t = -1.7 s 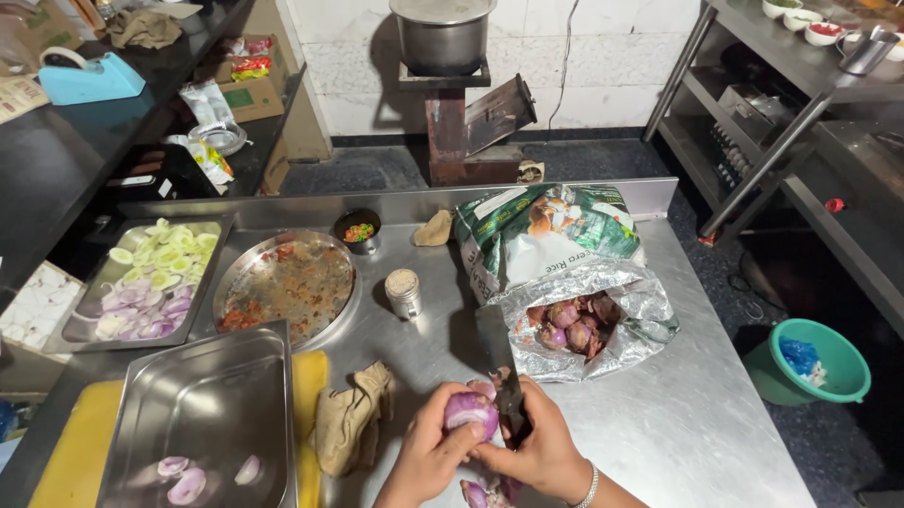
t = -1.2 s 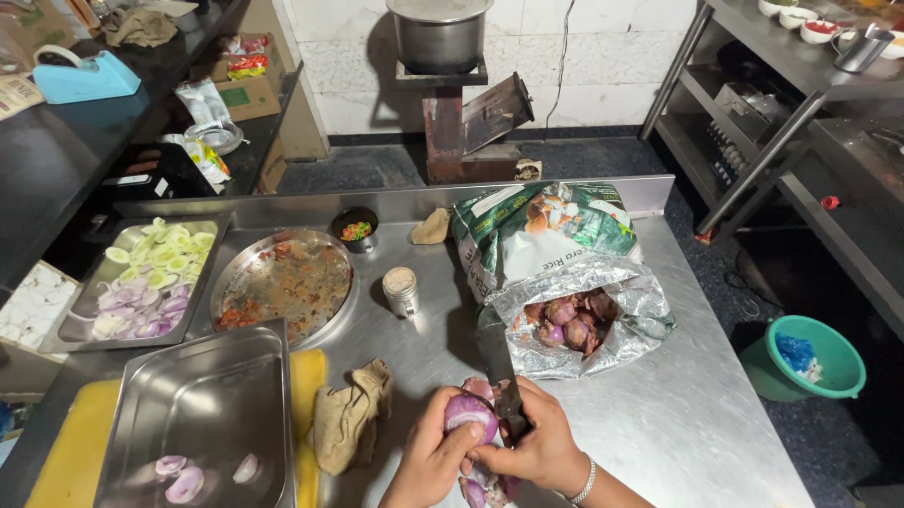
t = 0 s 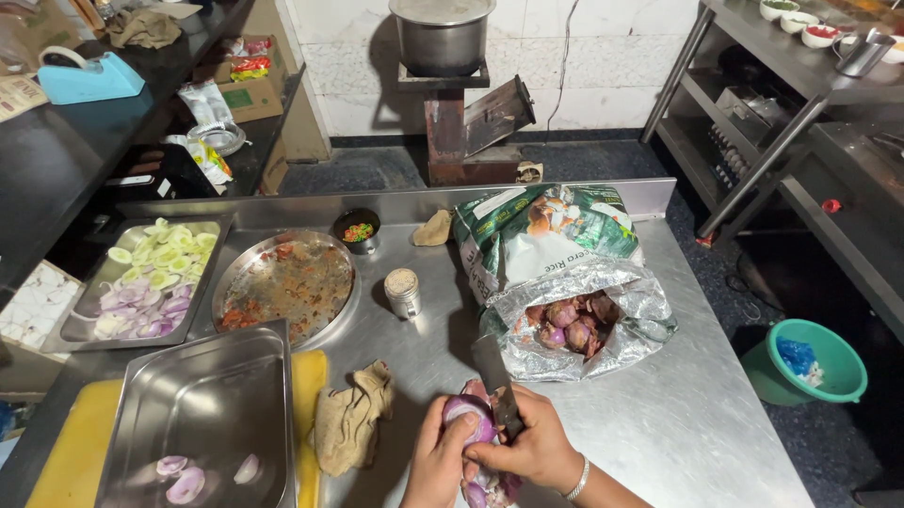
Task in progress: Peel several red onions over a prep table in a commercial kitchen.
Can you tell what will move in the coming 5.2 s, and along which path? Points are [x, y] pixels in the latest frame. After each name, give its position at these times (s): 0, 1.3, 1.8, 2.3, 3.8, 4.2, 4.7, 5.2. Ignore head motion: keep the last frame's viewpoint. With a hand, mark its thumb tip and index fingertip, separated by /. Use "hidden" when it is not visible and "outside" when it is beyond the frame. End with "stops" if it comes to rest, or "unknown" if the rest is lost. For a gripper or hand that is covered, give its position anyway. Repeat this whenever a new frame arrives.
kitchen knife: [503, 399] [527, 420] [500, 408] [477, 401] [573, 401] [629, 436] [650, 424] [505, 381]
large red onion: [468, 418] [434, 403] [474, 419] [473, 446] [247, 445] [251, 453] [255, 462] [260, 472]
small red onion: [552, 337] [552, 337] [552, 337] [552, 337] [552, 337] [581, 336] [583, 360] [508, 412]
left hand: [470, 417]/[471, 404] [429, 403]/[425, 392] [447, 406]/[449, 397] [462, 409]/[467, 412] [279, 418]/[256, 420] [575, 353]/[569, 340] [572, 369]/[567, 353] [481, 402]/[502, 393]
right hand: [471, 449]/[477, 408] [527, 473]/[524, 463] [465, 445]/[484, 388] [467, 490]/[464, 408] [568, 440]/[578, 438] [632, 481]/[629, 469] [664, 452]/[660, 457] [514, 440]/[517, 409]

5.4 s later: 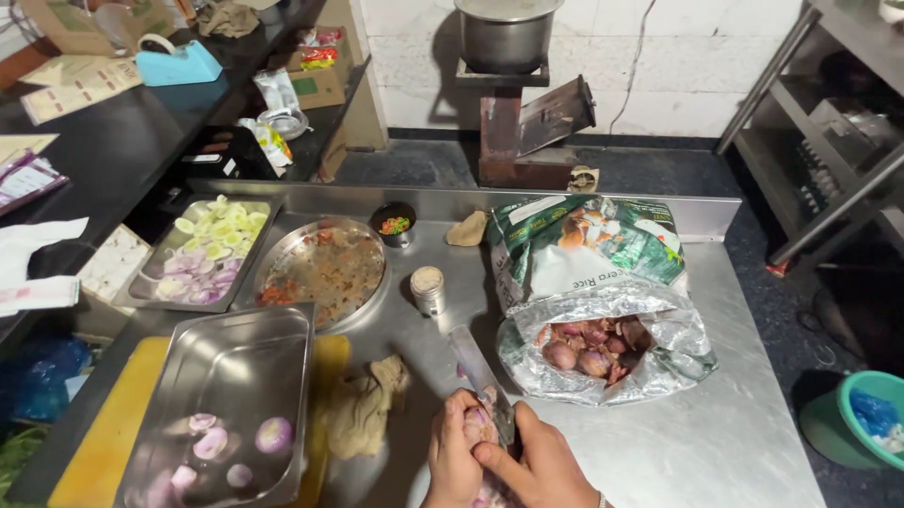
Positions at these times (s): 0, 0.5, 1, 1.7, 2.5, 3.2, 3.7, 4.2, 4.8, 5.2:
kitchen knife: [489, 392] [472, 401] [485, 436] [489, 477] [515, 449] [514, 416] [504, 394] [503, 387] [520, 401] [521, 405]
small red onion: [477, 425] [433, 429] [452, 466] outside [455, 436] [502, 449] [494, 438] [495, 420] [479, 414] [482, 427]
left hand: [448, 402]/[482, 411] [422, 401]/[454, 424] [444, 431]/[470, 455] [466, 471]/[488, 498] [461, 440]/[473, 416] [487, 429]/[509, 436] [476, 418]/[502, 421] [468, 414]/[494, 392] [478, 423]/[475, 392] [486, 444]/[479, 410]
right hand: [479, 452]/[504, 429] [443, 455]/[465, 427] [451, 485]/[462, 469] outside [521, 474]/[512, 470] [500, 478]/[517, 459] [493, 456]/[494, 435] [513, 423]/[495, 440] [537, 427]/[545, 438] [506, 448]/[524, 414]

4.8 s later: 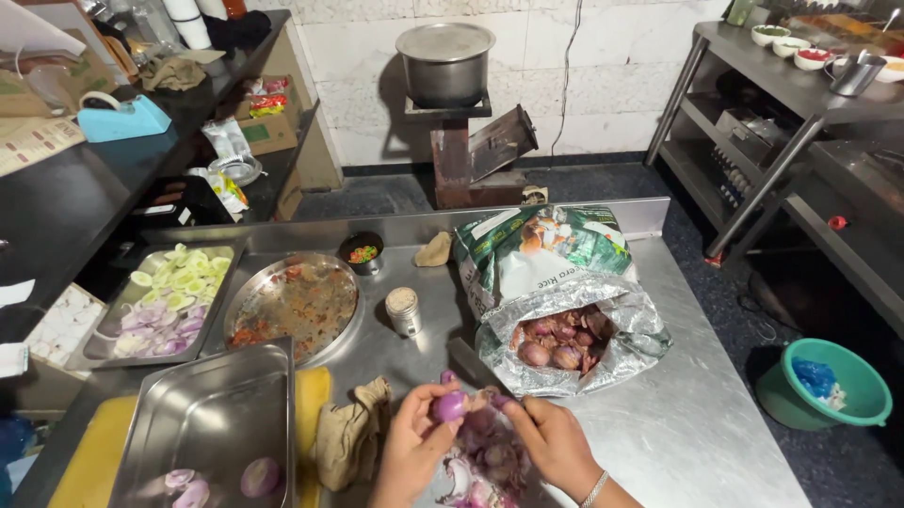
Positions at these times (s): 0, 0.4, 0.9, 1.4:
kitchen knife: [489, 391] [488, 390] [488, 380] [478, 426]
small red onion: [451, 406] [455, 419] [445, 425] [459, 454]
left hand: [453, 418]/[447, 389] [462, 438]/[452, 406] [430, 417]/[441, 409] [440, 436]/[470, 418]
right hand: [507, 412]/[517, 422] [478, 432]/[492, 398] [501, 418]/[512, 421] [471, 475]/[479, 418]

